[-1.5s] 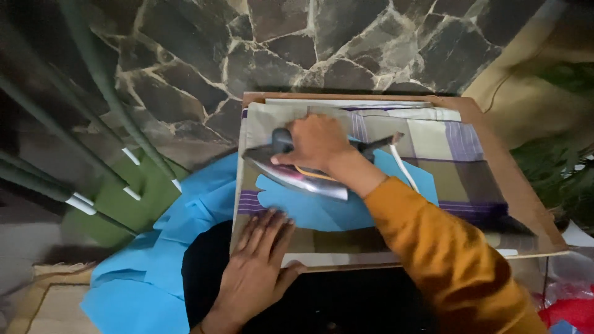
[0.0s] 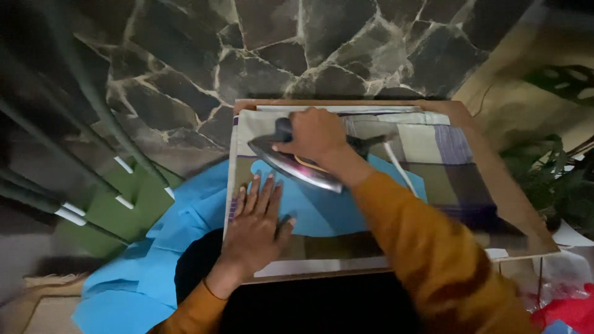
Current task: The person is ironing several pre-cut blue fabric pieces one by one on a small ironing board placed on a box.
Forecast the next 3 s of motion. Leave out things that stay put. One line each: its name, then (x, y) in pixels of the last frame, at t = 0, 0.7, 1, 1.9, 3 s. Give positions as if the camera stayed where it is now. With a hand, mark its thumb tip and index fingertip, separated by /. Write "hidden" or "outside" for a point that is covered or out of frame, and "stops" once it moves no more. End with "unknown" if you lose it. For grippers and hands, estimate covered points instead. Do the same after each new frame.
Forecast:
clothes iron: (299, 161) (325, 148) (360, 158) (374, 214) (422, 147)
left hand: (294, 220)/(280, 185) (293, 219)/(276, 187) (290, 223)/(274, 186) (283, 222)/(271, 185) (293, 147)/(283, 151)
right hand: (278, 147)/(298, 127) (304, 131)/(325, 115) (338, 149)/(365, 132) (352, 221)/(371, 198) (401, 136)/(419, 104)

